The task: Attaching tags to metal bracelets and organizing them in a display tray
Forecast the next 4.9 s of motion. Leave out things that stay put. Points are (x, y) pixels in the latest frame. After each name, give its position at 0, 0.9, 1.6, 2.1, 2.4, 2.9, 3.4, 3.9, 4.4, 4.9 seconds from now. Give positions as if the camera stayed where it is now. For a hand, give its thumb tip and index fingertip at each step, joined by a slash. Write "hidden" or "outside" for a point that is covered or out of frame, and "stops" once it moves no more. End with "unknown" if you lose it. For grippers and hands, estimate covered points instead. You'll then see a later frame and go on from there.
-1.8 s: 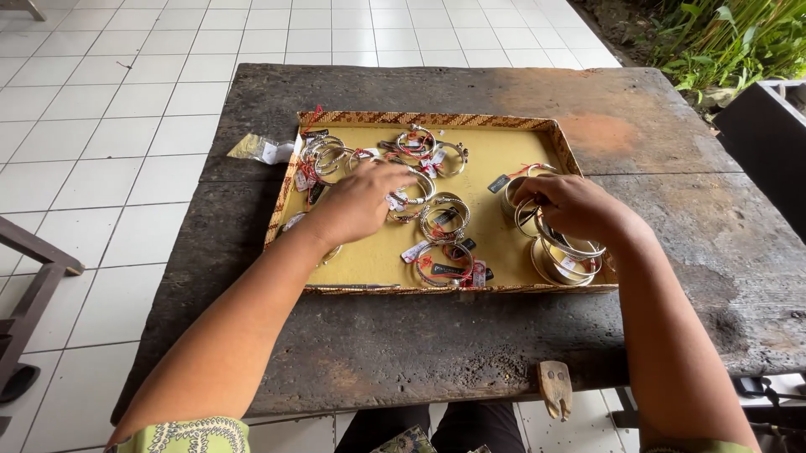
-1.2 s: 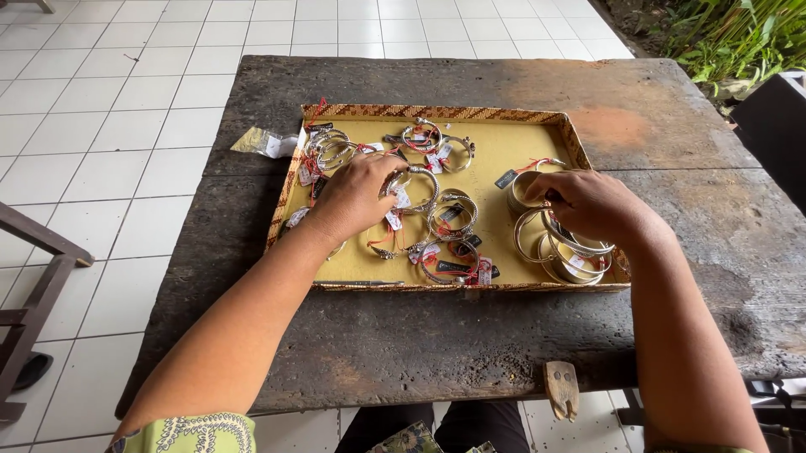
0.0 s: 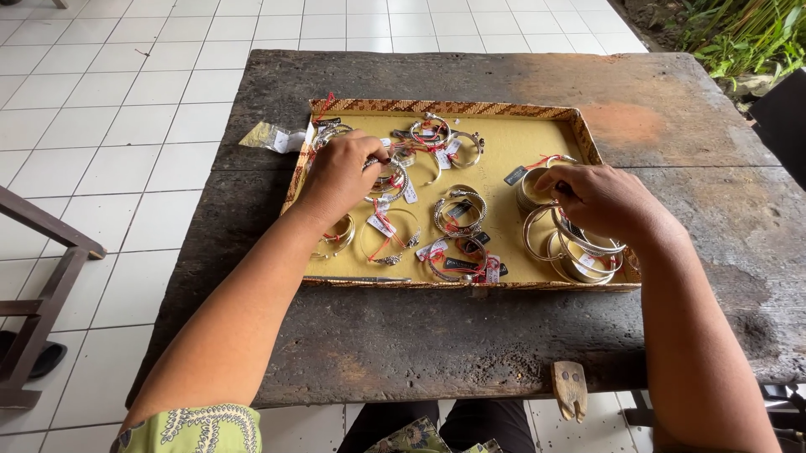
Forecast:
ridged silver cuff bangle: (390, 159) (400, 98) (453, 129) (450, 140) (451, 135) (432, 117) (453, 133) (408, 137) (450, 177) (441, 175)
maroon polishing cloth: (563, 187) (504, 196) (472, 198) (507, 184) (534, 168) (448, 224) (426, 257) (531, 162) (497, 189) (477, 188)
silver bracelet with red string and tags: (385, 182) (392, 143) (443, 181) (448, 198) (457, 208) (404, 199) (414, 220) (412, 176) stops
left hand: (378, 165)/(383, 161) (376, 113)/(374, 117) (418, 134)/(422, 143) (419, 142)/(424, 150) (421, 143)/(426, 152) (375, 122)/(382, 124) (413, 149)/(420, 151) (379, 142)/(386, 146) (448, 187)/(460, 191) (469, 192)/(467, 197)
right hand: (566, 194)/(538, 188) (472, 203)/(461, 200) (439, 210)/(437, 199) (464, 180)/(462, 193) (506, 153)/(489, 170) (421, 218)/(412, 209) (416, 258)/(425, 253) (500, 157)/(493, 159) (493, 182)/(495, 146) (470, 187)/(477, 161)

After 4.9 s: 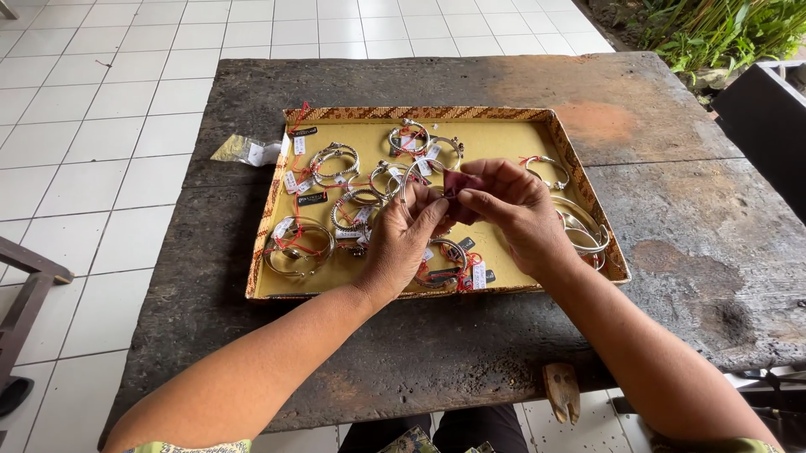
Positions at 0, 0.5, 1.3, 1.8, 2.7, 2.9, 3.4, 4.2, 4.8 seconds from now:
ridged silver cuff bangle: (426, 186) (420, 199) (452, 234) (476, 216) (461, 220) (454, 225) (476, 204) (474, 225) (469, 211)
maroon polishing cloth: (462, 196) (499, 165) (465, 235) (483, 214) hidden hidden (468, 193) (455, 198) (477, 196)
left hand: (454, 200)/(452, 205) (442, 204)/(451, 218) (454, 232)/(457, 256) (469, 240)/(473, 262) (463, 231)/(472, 256) (455, 227)/(474, 248) (466, 235)/(474, 262) (476, 255)/(478, 270) (458, 238)/(468, 253)
right hand: (455, 195)/(460, 169) (513, 152)/(519, 153) (468, 217)/(448, 210) (480, 194)/(470, 182) (461, 195)/(452, 192) (457, 205)/(438, 199) (471, 186)/(466, 189) (447, 200)/(442, 215) (487, 185)/(478, 182)

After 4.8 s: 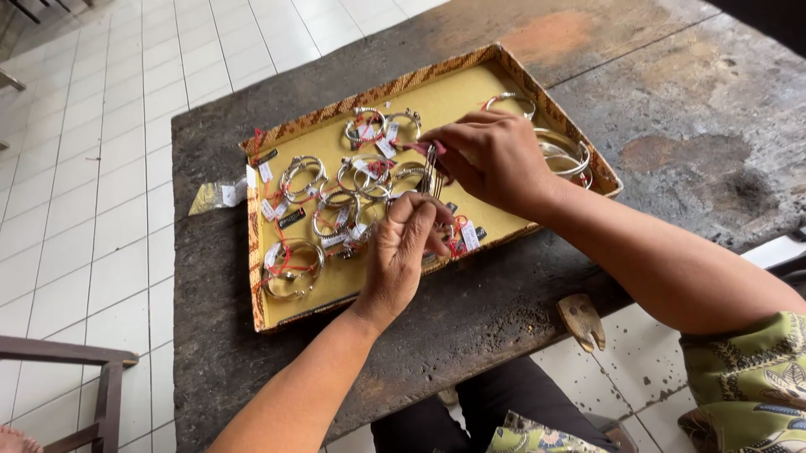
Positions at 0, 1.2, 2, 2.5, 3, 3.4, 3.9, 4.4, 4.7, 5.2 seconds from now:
ridged silver cuff bangle: (431, 175) (427, 177) (418, 196) (427, 171) (433, 179) (425, 179) (420, 164) (422, 174) (429, 171) (425, 176)
maroon polishing cloth: (435, 157) (429, 164) (425, 162) (422, 161) (415, 171) (413, 162) (426, 162) (420, 159) (419, 161) (414, 166)
left hand: (429, 205)/(446, 215) (420, 200)/(445, 217) (414, 198)/(438, 211) (421, 198)/(443, 213) (423, 204)/(448, 219) (418, 201)/(441, 218) (411, 191)/(436, 199) (412, 194)/(437, 212) (422, 197)/(443, 214) (417, 203)/(442, 223)
right hand: (439, 143)/(431, 143) (434, 151)/(417, 147) (414, 178)/(394, 174) (423, 150)/(411, 142) (412, 167)/(401, 174) (416, 157)/(408, 149) (422, 152)/(417, 164) (425, 147)/(411, 144) (418, 152)/(408, 150) (418, 159)/(408, 155)

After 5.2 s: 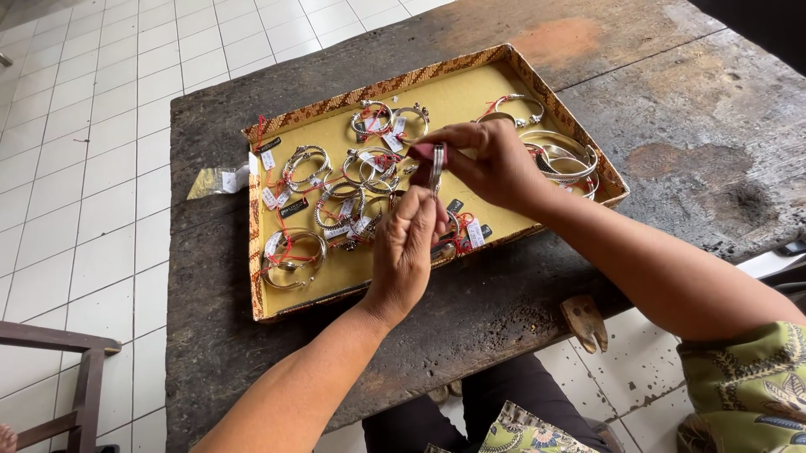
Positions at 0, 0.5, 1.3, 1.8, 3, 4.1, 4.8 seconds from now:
ridged silver cuff bangle: (437, 172) (434, 176) (430, 181) (436, 170) (429, 189) (433, 171) (436, 178)
right hand: (429, 155)/(418, 150) (416, 178)/(399, 178) (430, 151)/(414, 144) (429, 155)/(419, 151) (418, 163)/(402, 160) (436, 147)/(424, 138) (433, 148)/(415, 144)

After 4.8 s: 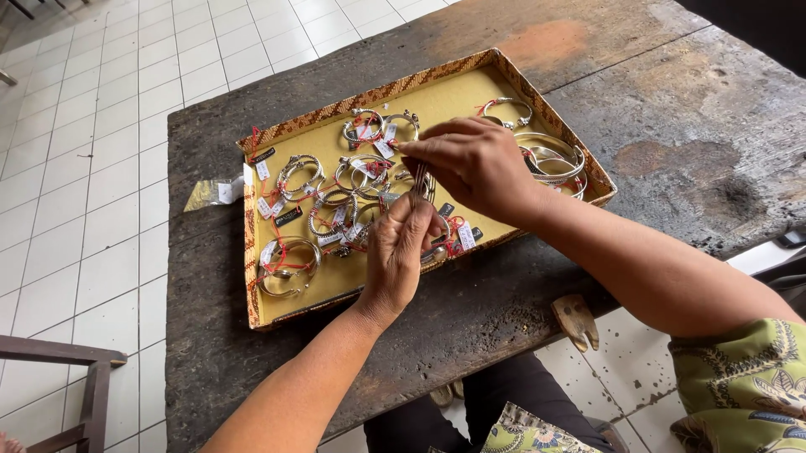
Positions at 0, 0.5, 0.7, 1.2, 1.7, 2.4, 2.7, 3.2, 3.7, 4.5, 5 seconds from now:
right hand: (419, 153)/(401, 150) (408, 162)/(405, 177) (411, 165)/(394, 163) (422, 156)/(410, 146) (406, 183)/(384, 185) (431, 141)/(410, 138) (405, 194)/(387, 190) (413, 166)/(392, 163) (411, 165)/(409, 176) (424, 162)/(404, 153) (413, 159)/(398, 148)

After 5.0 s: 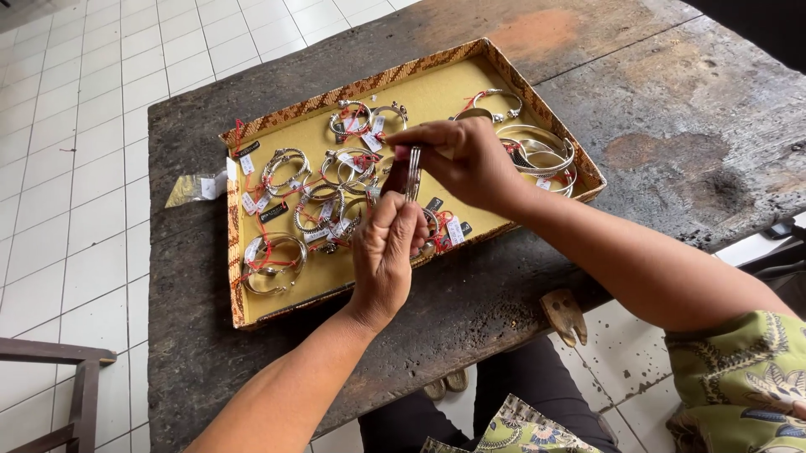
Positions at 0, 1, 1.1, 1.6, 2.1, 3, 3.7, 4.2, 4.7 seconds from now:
ridged silver cuff bangle: (413, 175) (410, 171) (403, 183) (407, 170) (398, 183) (420, 208) (415, 209) (414, 207) (422, 210)
maroon polishing cloth: (401, 169) (399, 158) (399, 160) (400, 168) (396, 171) (462, 208) (438, 208) (433, 217) (440, 213)
left hand: (407, 206)/(424, 229) (402, 198)/(421, 228) (402, 198)/(420, 227) (392, 197)/(417, 226) (388, 198)/(409, 219) (421, 209)/(424, 233) (422, 208)/(430, 229) (422, 213)/(430, 229) (431, 213)/(444, 228)
right hand: (402, 152)/(386, 141) (409, 146)/(389, 137) (404, 151)/(378, 150) (403, 153)/(392, 143) (402, 160)/(382, 161) (436, 213)/(441, 215) (433, 205)/(444, 206) (428, 225)/(444, 221) (433, 214)/(450, 216)

